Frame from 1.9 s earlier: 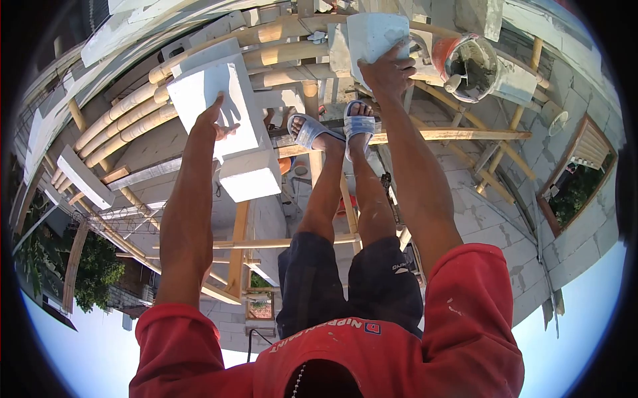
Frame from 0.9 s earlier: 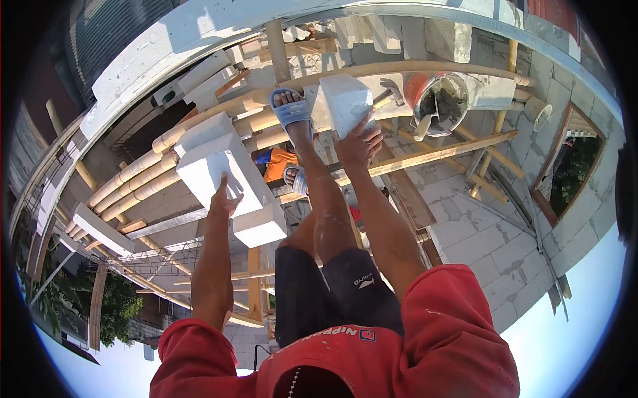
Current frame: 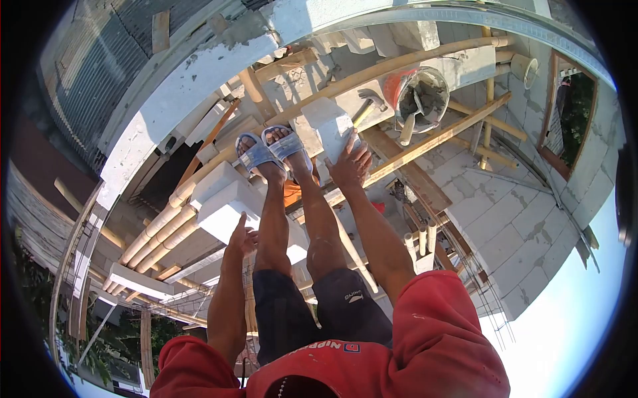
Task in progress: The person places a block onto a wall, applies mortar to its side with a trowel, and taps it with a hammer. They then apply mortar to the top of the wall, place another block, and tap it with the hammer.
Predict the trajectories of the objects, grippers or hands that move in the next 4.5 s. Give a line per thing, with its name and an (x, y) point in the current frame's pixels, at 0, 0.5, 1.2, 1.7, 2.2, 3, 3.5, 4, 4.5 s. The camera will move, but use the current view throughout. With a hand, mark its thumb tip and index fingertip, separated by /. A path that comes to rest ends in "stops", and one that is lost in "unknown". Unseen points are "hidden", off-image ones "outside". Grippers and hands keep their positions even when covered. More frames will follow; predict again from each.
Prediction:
white cut concrete block: (330, 125) (328, 119) (335, 91) (343, 94) (368, 90) (357, 90) (324, 100) (328, 99) (334, 95)
left hand: (241, 213)/(254, 229) (234, 221)/(237, 224) (238, 218)/(224, 206) (304, 167)/(270, 130) (322, 129)/(312, 93) (335, 122)/(331, 83) (314, 132)/(293, 90) (319, 131)/(304, 91) (326, 128)/(309, 82)
right hand: (326, 160)/(359, 131) (318, 147)/(354, 115) (314, 114)/(356, 92) (317, 102)/(365, 95) (339, 88)/(379, 102) (353, 75)/(371, 101) (449, 99)/(445, 96) (434, 42)/(429, 38) (426, 47)/(437, 40)

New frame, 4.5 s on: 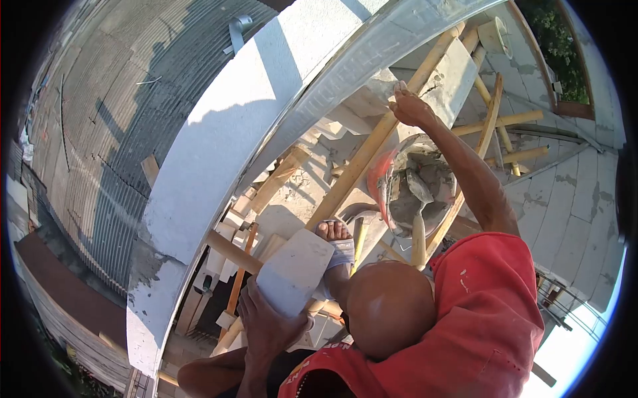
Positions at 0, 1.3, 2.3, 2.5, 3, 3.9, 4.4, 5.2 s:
white cut concrete block: (295, 272) (278, 257) (281, 265) stops
wooden-handled trowel: (420, 199) (421, 201) (424, 202) (424, 191) (432, 204) (418, 87) (395, 74) (458, 118)
left hand: (304, 314)/(255, 276) (295, 298)/(247, 260) (302, 300)/(242, 266) (301, 295)/(249, 260) (304, 295)/(244, 261) (294, 295)/(234, 264) stops
right hand: (391, 103)/(398, 84) (411, 232)/(429, 236) (436, 232)/(441, 219) (435, 221)/(439, 210) (460, 237)/(449, 239) (451, 125)/(442, 125) (422, 109)/(424, 100) (485, 172)/(474, 160)

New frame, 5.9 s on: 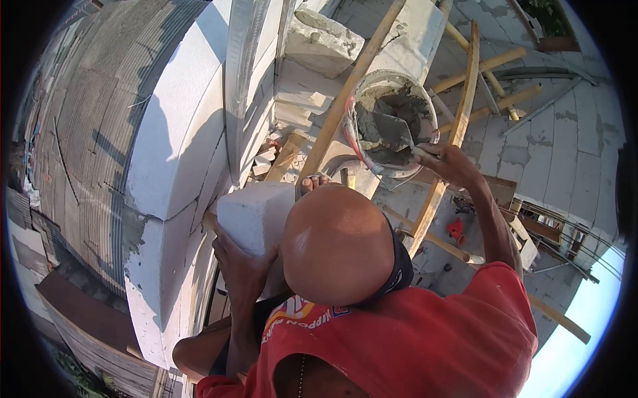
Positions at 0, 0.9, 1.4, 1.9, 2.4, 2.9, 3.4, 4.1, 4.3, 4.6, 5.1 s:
wooden-handled trowel: (395, 136) (394, 19) (347, 14) (343, 31) (376, 56) (397, 62) (435, 95) (401, 143) (403, 143) (402, 145) (421, 63)
right hand: (418, 157)/(418, 151) (431, 47)/(426, 45) (374, 30)/(376, 24) (373, 24)/(380, 37) (412, 63)/(413, 73) (429, 75)/(428, 83) (474, 115)/(471, 115) (446, 155)/(443, 166) (443, 156)/(439, 164) (439, 161)/(434, 163) (466, 100)/(457, 96)

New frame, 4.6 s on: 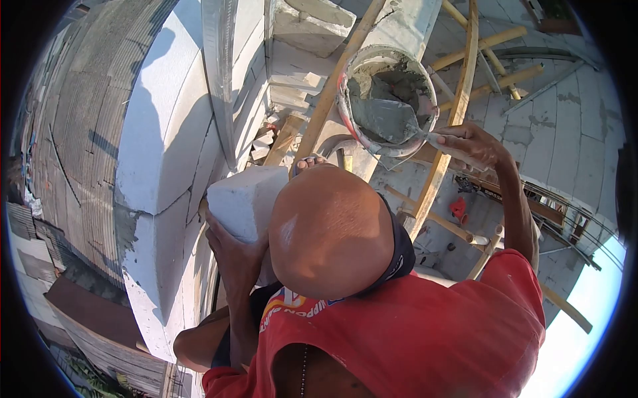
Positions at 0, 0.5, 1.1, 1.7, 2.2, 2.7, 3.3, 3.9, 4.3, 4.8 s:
white cut concrete block: (246, 203) (249, 209) (249, 211) (240, 224) (245, 228) (255, 226) (254, 224) (260, 212) (262, 198) (252, 202)
wooden-handled trowel: (399, 122) (417, 37) (370, 17) (434, 63) (366, 133) (360, 137) (368, 127) (396, 113) (407, 92) (384, 117)
left hand: (268, 231)/(205, 213) (266, 234)/(205, 212) (266, 235)/(202, 215) (259, 244)/(197, 230) (220, 243)/(224, 238) (224, 239)/(241, 239) (223, 235)/(244, 233) (221, 230)/(245, 224) (224, 217)/(253, 208) (225, 214)/(249, 209)
right hand: (439, 139)/(434, 141) (467, 75)/(456, 71) (407, 39)/(407, 28) (483, 103)/(474, 98) (397, 220)/(392, 211) (371, 260)/(362, 252) (368, 224)/(356, 212) (424, 136)/(427, 129) (434, 117)/(437, 106) (403, 138)/(406, 127)

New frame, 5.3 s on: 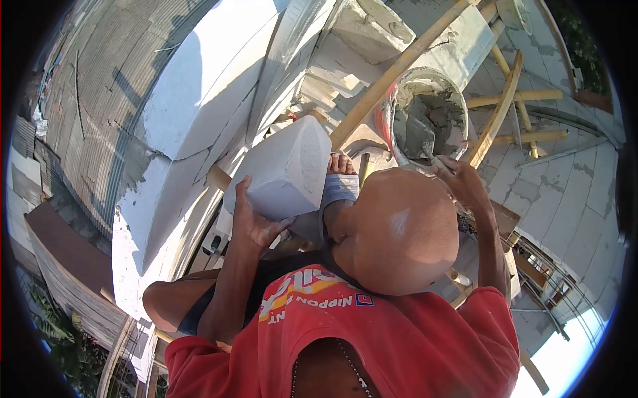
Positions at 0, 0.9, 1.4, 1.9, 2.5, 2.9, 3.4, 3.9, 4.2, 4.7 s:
white cut concrete block: (281, 171) (308, 137) (309, 138) (303, 134) (301, 141) (296, 150) (301, 146) (305, 133) (300, 133) (299, 144)
wooden-handled trowel: (422, 142) (435, 138) (378, 113) (350, 153) (439, 136) (420, 136) (435, 139) (355, 135) (370, 168) (357, 129)
left hand: (247, 176)/(271, 182) (261, 145)/(293, 149) (257, 152)/(288, 155) (259, 146)/(293, 150) (256, 155)/(285, 154) (257, 162)/(282, 165) (260, 157)/(285, 159) (261, 152)/(302, 146) (261, 153)/(297, 146) (254, 167)/(284, 160)
right hand: (436, 167)/(436, 160) (434, 188)/(431, 182) (364, 171)/(375, 159) (361, 193)/(369, 174) (443, 192)/(451, 180) (432, 164)/(436, 159) (453, 185)/(439, 180) (351, 193)/(366, 170) (375, 211)/(381, 192) (354, 171)/(369, 152)

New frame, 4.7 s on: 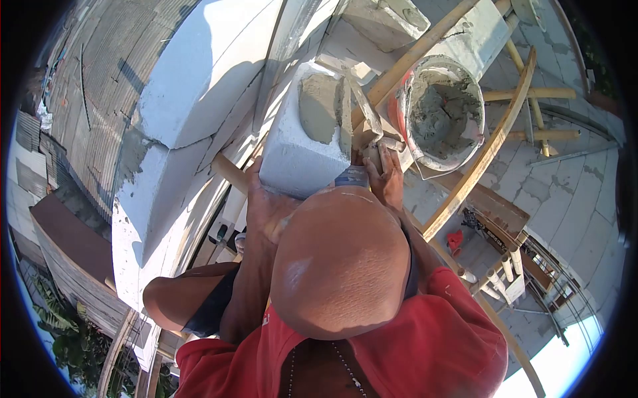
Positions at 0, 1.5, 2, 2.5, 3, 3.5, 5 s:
white cut concrete block: (307, 131) (292, 147) (287, 153) (296, 158) (286, 159) (295, 155) (296, 146)
wooden-handled trowel: (369, 117) (438, 140) (367, 136) (356, 101) (458, 133) (449, 134) (411, 145)
left hand: (258, 156)/(291, 149) (263, 150)/(287, 156) (266, 153)/(289, 158) (265, 164)/(290, 167) (254, 167)/(278, 169) (259, 162)/(283, 165) (259, 158)/(290, 155)
right hand: (366, 162)/(381, 142) (455, 204)/(450, 188) (405, 185)/(403, 160) (383, 149)/(386, 131) (470, 183)/(474, 174) (467, 179)/(466, 176) (423, 211)/(434, 190)

